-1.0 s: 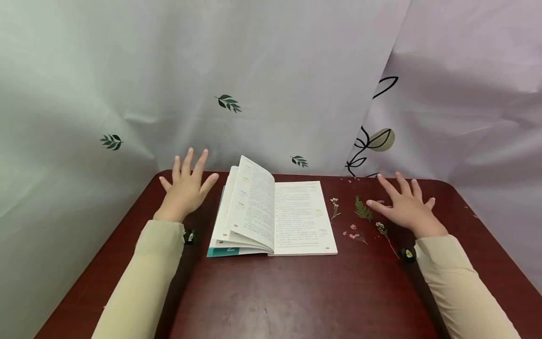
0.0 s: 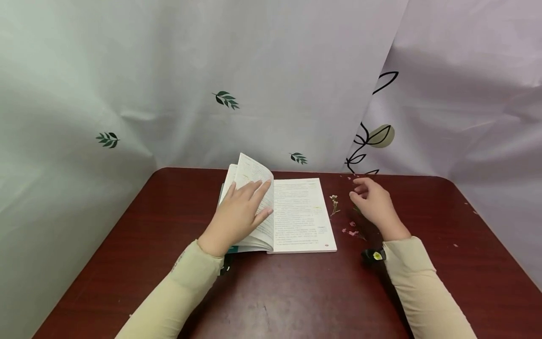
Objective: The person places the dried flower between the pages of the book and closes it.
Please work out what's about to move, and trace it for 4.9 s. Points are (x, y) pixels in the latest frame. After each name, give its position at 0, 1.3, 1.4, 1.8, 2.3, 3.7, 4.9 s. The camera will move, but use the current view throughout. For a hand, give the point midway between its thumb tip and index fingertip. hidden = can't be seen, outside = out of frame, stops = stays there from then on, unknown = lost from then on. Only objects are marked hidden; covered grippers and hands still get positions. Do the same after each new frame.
small white dried flower sprig: (335, 203) (335, 203) (335, 203) (334, 202) (333, 202) (326, 190) (301, 189)
left hand: (266, 197) (261, 223) stops
right hand: (352, 187) (334, 203) (334, 204) (334, 205) (337, 205) (328, 187) (301, 188)

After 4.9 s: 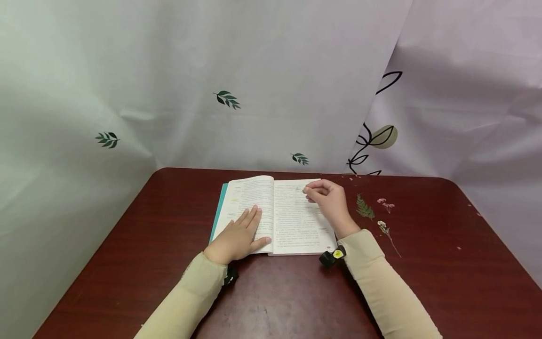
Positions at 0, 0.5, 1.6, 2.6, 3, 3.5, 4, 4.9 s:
small white dried flower sprig: (302, 190) (290, 193) (279, 192) (283, 201) stops
right hand: (302, 189) (290, 191) (278, 191) (279, 196) (282, 196) (296, 200) (317, 196) (357, 188)

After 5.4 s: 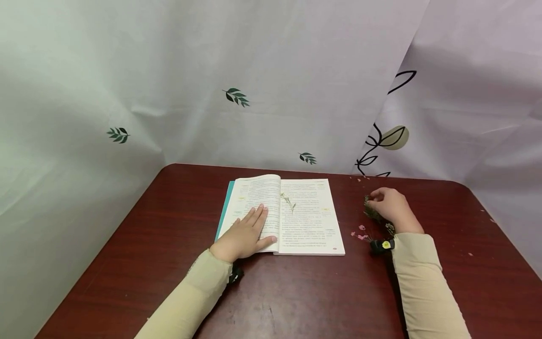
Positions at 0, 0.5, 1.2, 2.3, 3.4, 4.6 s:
green dried fern leaf: (372, 210) (372, 210) (371, 210) (365, 200) (346, 197) (323, 193)
right hand: (370, 200) (369, 207) (370, 208) (363, 193) (343, 189) (318, 186)

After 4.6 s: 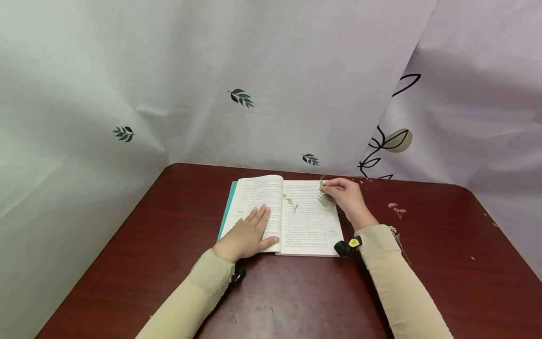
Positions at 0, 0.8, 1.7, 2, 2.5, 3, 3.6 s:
green dried fern leaf: (326, 194) (313, 193) (311, 196) stops
right hand: (321, 188) (308, 188) (304, 191) (305, 191) (312, 188) (323, 187) (339, 205)

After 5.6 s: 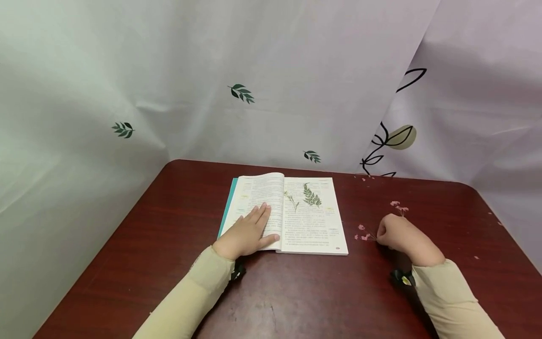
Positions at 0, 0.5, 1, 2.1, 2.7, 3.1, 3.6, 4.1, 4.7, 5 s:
pink dried flower sprig: (364, 234) (364, 233) (364, 229) (363, 232) (361, 225) (359, 222) (357, 218) (357, 205) (352, 200) (339, 202)
right hand: (386, 242) (381, 244) (381, 241) (380, 242) (376, 235) (375, 232) (369, 227) (367, 216) (360, 212) (346, 214)

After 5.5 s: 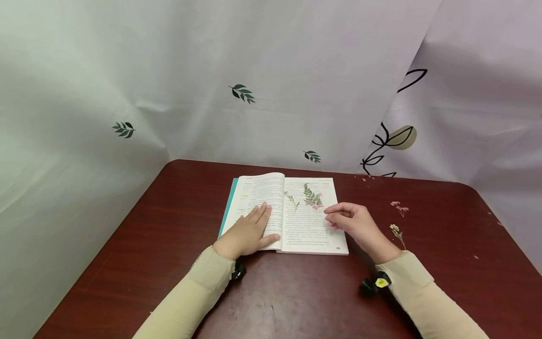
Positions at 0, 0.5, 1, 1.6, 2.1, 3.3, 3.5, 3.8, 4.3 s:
pink dried flower sprig: (317, 205) (306, 204) (300, 206) (295, 215) (295, 218) (294, 222) stops
right hand: (325, 217) (314, 215) (307, 220) (303, 226) (303, 228) (302, 232) (305, 230) (323, 219) (363, 203)

